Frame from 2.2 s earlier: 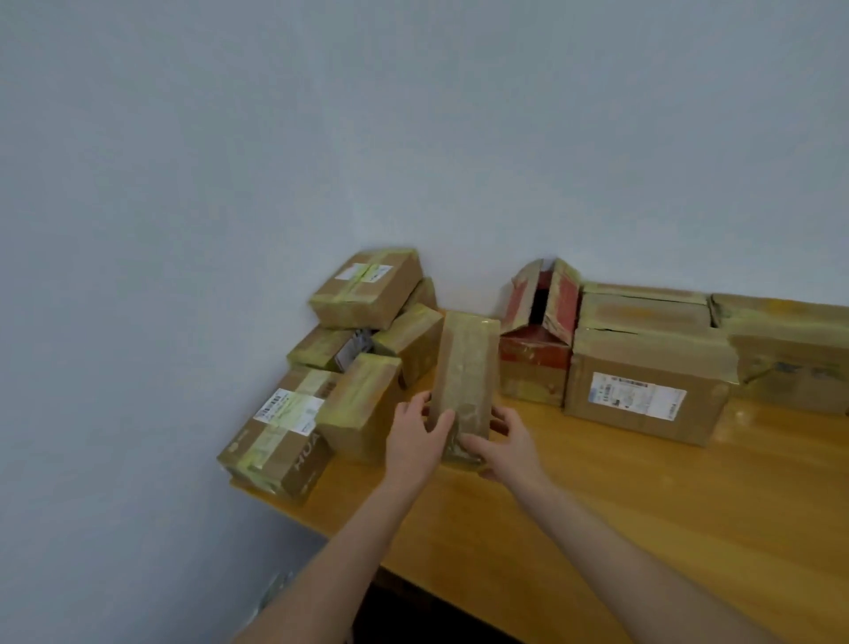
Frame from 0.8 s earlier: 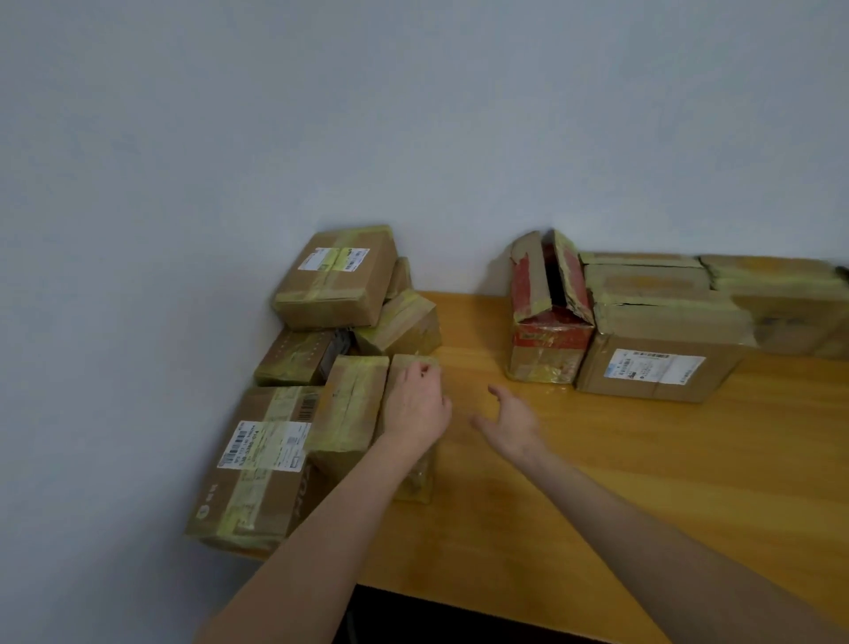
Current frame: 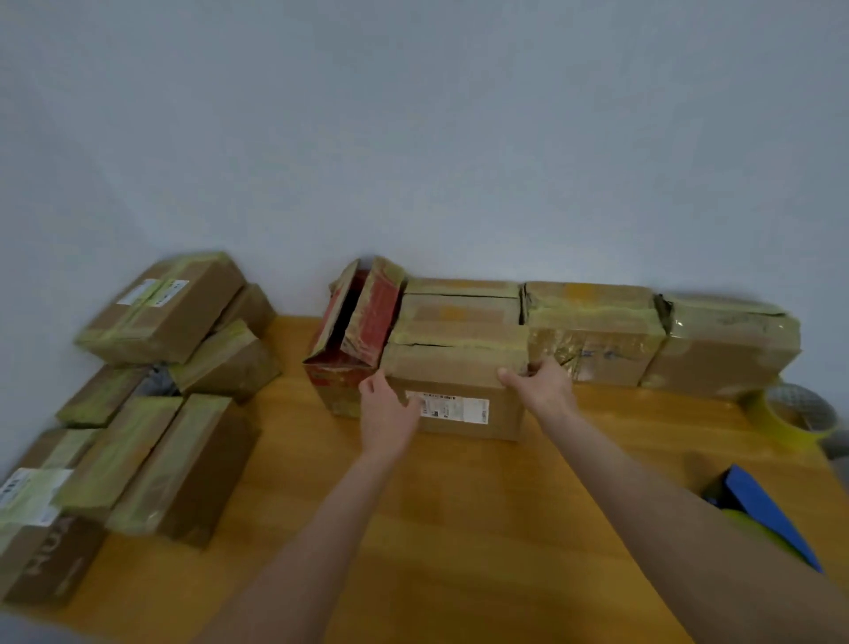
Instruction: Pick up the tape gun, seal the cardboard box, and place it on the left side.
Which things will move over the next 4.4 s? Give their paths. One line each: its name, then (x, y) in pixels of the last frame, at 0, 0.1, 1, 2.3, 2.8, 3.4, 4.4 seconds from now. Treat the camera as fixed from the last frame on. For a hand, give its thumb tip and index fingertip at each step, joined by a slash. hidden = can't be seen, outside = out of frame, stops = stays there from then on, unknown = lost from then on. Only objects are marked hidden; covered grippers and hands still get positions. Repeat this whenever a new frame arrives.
cardboard box with white side label: (455, 388) (456, 380) (615, 529) (698, 556) (775, 600) (802, 624) (802, 624)
blue tape gun with yellowish tape roll: (763, 518) (763, 518) (763, 518) outside (833, 507) (824, 509) (846, 521)
left hand: (414, 389)/(379, 364) (417, 390)/(377, 365) (562, 492)/(515, 436) (638, 582)/(614, 492) (712, 581)/(670, 491) (711, 467)/(694, 483) (543, 458)/(547, 472)
right hand: (499, 367)/(529, 368) (503, 376)/(531, 376) (715, 524)/(725, 503) outside outside/(806, 460) outside/(808, 469) outside/(814, 466)

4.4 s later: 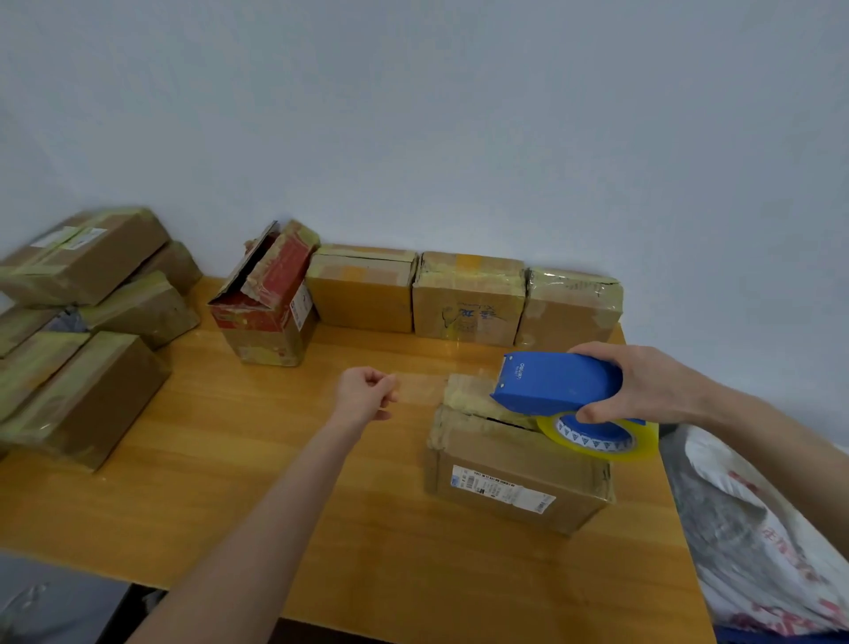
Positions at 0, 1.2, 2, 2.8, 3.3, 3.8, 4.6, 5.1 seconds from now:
cardboard box with white side label: (517, 458) (510, 459) (503, 457) (480, 448) (483, 449) (476, 438) stops
blue tape gun with yellowish tape roll: (570, 401) (550, 402) (555, 415) (529, 402) (549, 417) (533, 401) (575, 415) (574, 415)
left hand: (392, 377)/(393, 387) (468, 462)/(464, 392) (476, 455)/(461, 391) (458, 423)/(454, 381) (465, 438)/(456, 384) (462, 433)/(446, 375) (461, 422)/(458, 379) (487, 432)/(481, 386)
right hand: (572, 416)/(556, 364) (537, 412)/(543, 366) (540, 416)/(545, 374) (524, 410)/(522, 357) (538, 422)/(540, 377) (521, 406)/(520, 356) (561, 424)/(553, 368) (562, 425)/(556, 373)

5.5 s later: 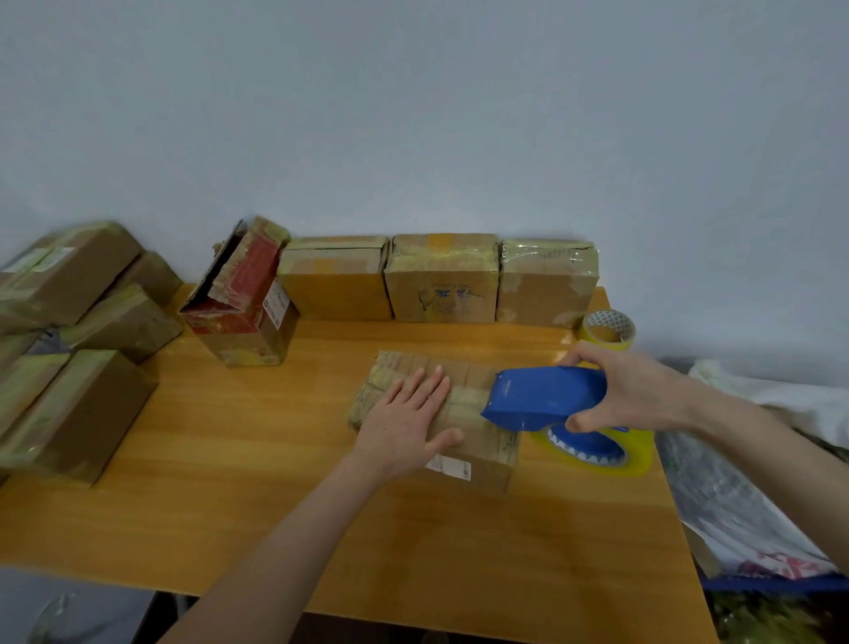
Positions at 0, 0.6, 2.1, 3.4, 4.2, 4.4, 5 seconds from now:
cardboard box with white side label: (435, 420) (415, 420) (422, 416) (435, 414) (425, 417) (429, 421) (420, 394)
blue tape gun with yellowish tape roll: (564, 413) (540, 410) (604, 435) (581, 458) (576, 458) (591, 483) (579, 402)
left hand: (463, 434)/(449, 372) (462, 454)/(450, 383) (485, 422)/(489, 383) (505, 430)/(515, 386) (495, 424)/(506, 380) (498, 427)/(510, 384) (462, 431)/(456, 371)
right hand: (562, 427)/(556, 376) (534, 426)/(533, 371) (609, 455)/(585, 395) (597, 482)/(574, 416) (571, 465)/(560, 428) (576, 484)/(572, 456) (575, 414)/(577, 370)

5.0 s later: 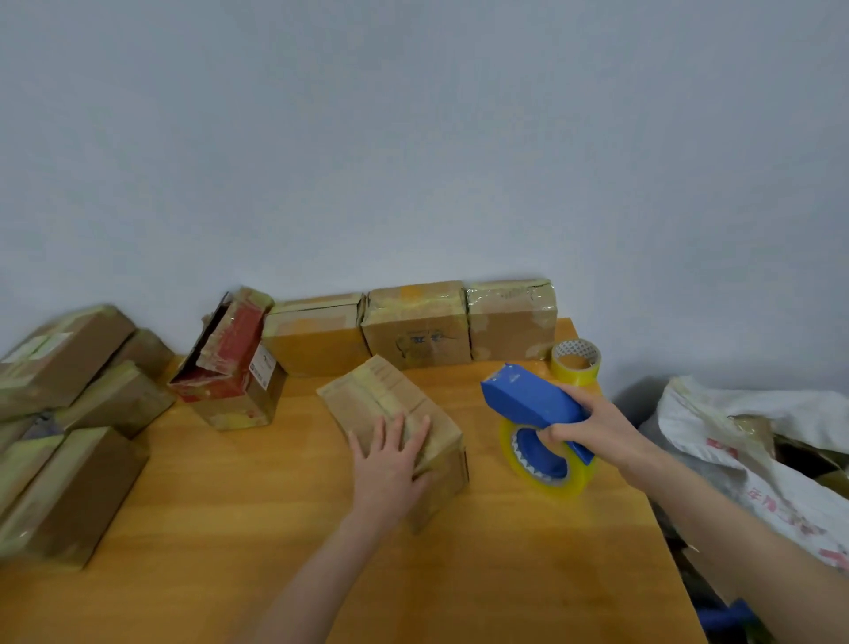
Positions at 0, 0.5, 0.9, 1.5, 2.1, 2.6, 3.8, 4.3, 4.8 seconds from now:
cardboard box with white side label: (395, 436) (441, 423) (430, 426) (430, 426) (430, 426) (430, 426) (434, 421) stops
blue tape gun with yellowish tape roll: (539, 425) (528, 374) (492, 377) (479, 391) (485, 426) (550, 452) (538, 458) (555, 459) (566, 468)
left hand: (439, 466)/(427, 409) (446, 472)/(464, 412) (423, 345)/(446, 374) (419, 369)/(445, 388) (397, 410)/(399, 423) (368, 442)/(368, 460) (454, 463)/(463, 423) (463, 489)/(467, 437) (469, 488)/(469, 437)
right hand: (536, 436)/(534, 395) (551, 388)/(529, 343) (525, 392)/(497, 346) (518, 411)/(485, 361) (507, 445)/(474, 387) (571, 473)/(536, 417) (536, 484)/(522, 421) (568, 483)/(538, 421) (576, 491)/(544, 430)

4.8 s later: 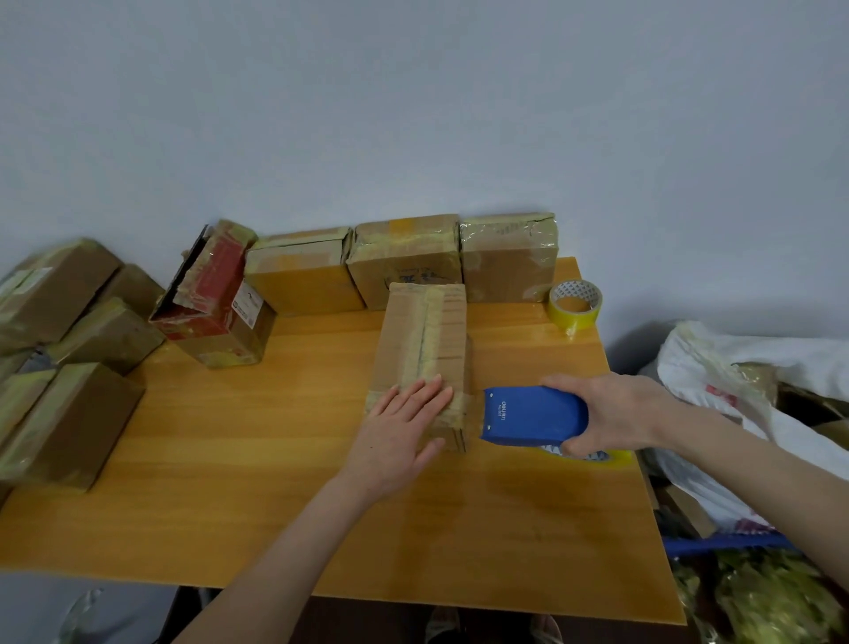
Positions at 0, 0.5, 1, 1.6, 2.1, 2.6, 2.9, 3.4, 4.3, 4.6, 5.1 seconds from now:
cardboard box with white side label: (419, 367) (419, 368) (412, 368) (414, 365) (413, 369) (414, 366) (420, 367) (417, 367) (405, 359) (402, 380) (395, 369)
blue tape gun with yellowish tape roll: (547, 420) (528, 423) (570, 395) (538, 433) (518, 435) stops
left hand: (445, 435)/(450, 384) (445, 436)/(452, 382) (442, 437)/(449, 378) (442, 437)/(450, 379) (385, 396)/(385, 356) (360, 393)/(356, 378) (379, 403)/(374, 399) (401, 413)/(369, 401) (394, 364)/(381, 333) (389, 394)/(409, 355) (401, 383)/(357, 353)
right hand: (556, 443)/(529, 380) (521, 436)/(506, 381) (556, 380)/(583, 375) (553, 406)/(566, 434) (464, 394)/(468, 358) (461, 393)/(479, 370) (452, 407)/(469, 363) (422, 414)/(454, 385) (378, 457)/(365, 428) (443, 361)/(442, 339) (427, 355)/(448, 326)

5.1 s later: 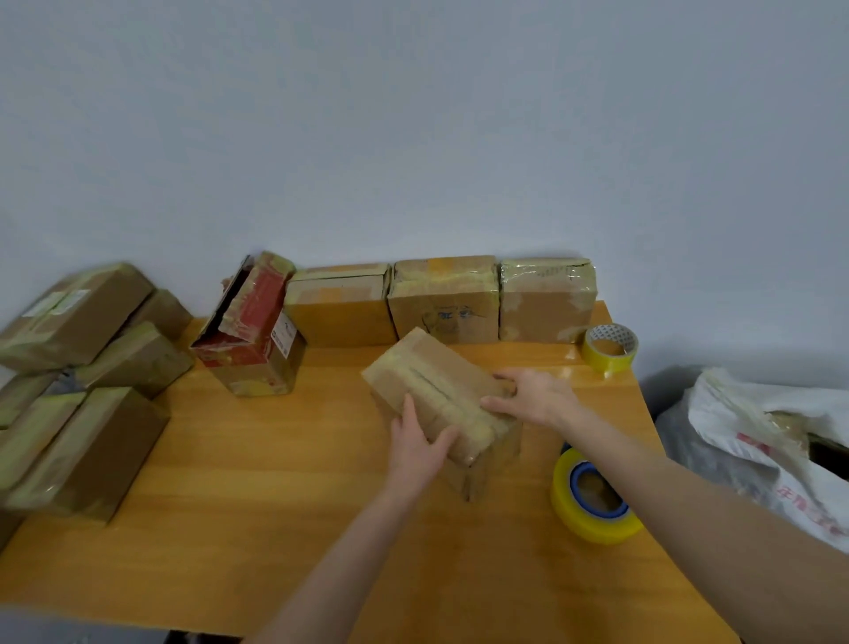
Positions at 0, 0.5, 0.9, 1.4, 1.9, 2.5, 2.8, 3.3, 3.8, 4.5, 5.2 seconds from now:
cardboard box with white side label: (444, 409) (477, 406) (480, 406) (474, 409) (475, 416) stops
blue tape gun with yellowish tape roll: (597, 489) (597, 489) (604, 477) (611, 485) (622, 402) (547, 428) (553, 426) (525, 428) (525, 442) (598, 460) (609, 457)
left hand: (454, 423)/(406, 391) (512, 463)/(503, 395) (505, 459)/(511, 407) (503, 461)/(507, 410) (502, 393)/(493, 377) (497, 395)/(503, 404) (484, 369)/(504, 405) (461, 392)/(473, 408) (457, 415)/(461, 424) (404, 443)/(408, 458) (401, 446)/(403, 467)
right hand: (479, 396)/(495, 367) (581, 419)/(607, 394) (610, 489)/(634, 487) (591, 486)/(610, 447) (660, 442)/(622, 373) (608, 449)/(562, 380) (615, 448)/(566, 378) (572, 441)/(536, 366) (570, 460)/(524, 383) (627, 479)/(583, 415) (626, 483)/(582, 420)

